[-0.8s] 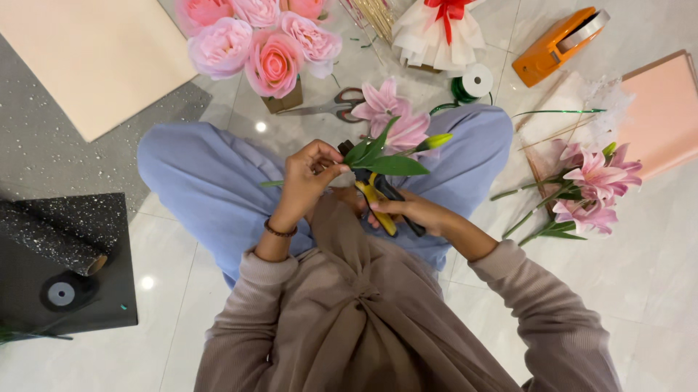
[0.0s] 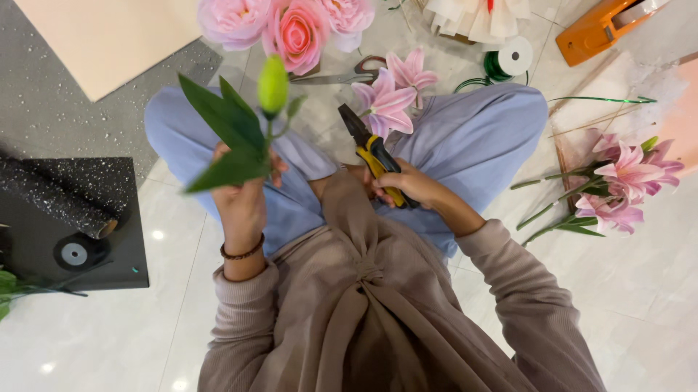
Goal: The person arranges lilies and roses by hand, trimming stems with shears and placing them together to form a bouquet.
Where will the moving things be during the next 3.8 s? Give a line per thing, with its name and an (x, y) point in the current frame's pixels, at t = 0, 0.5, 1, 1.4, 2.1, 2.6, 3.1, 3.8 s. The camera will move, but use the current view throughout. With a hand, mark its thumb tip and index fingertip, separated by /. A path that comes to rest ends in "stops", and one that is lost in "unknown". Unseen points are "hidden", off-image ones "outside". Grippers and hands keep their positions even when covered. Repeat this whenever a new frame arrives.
green lily bud stem with leaves: (253, 142) (223, 123) (234, 124) (212, 131) (217, 94) (285, 84) (290, 96) (203, 141)
yellow and black cutting pliers: (373, 156) (370, 179) (502, 234) (454, 257) (454, 257) (454, 257) (454, 257) hidden
pink lily bloom: (385, 106) (385, 106) (385, 106) (385, 106) (390, 89) (435, 9) (399, 31) (347, 62)
left hand: (267, 166)/(261, 156) (239, 164)/(243, 153) (237, 150)/(247, 136) (213, 153)/(221, 136) (228, 104)/(210, 93) (301, 123)/(285, 95) (313, 89)/(306, 92) (261, 137)/(260, 126)
right hand: (370, 191)/(372, 194) (387, 218)/(366, 193) (486, 234)/(502, 233) (495, 212)/(499, 209) (407, 144)/(414, 129) (432, 85)/(435, 69) (459, 90)/(452, 91) (458, 96)/(451, 97)

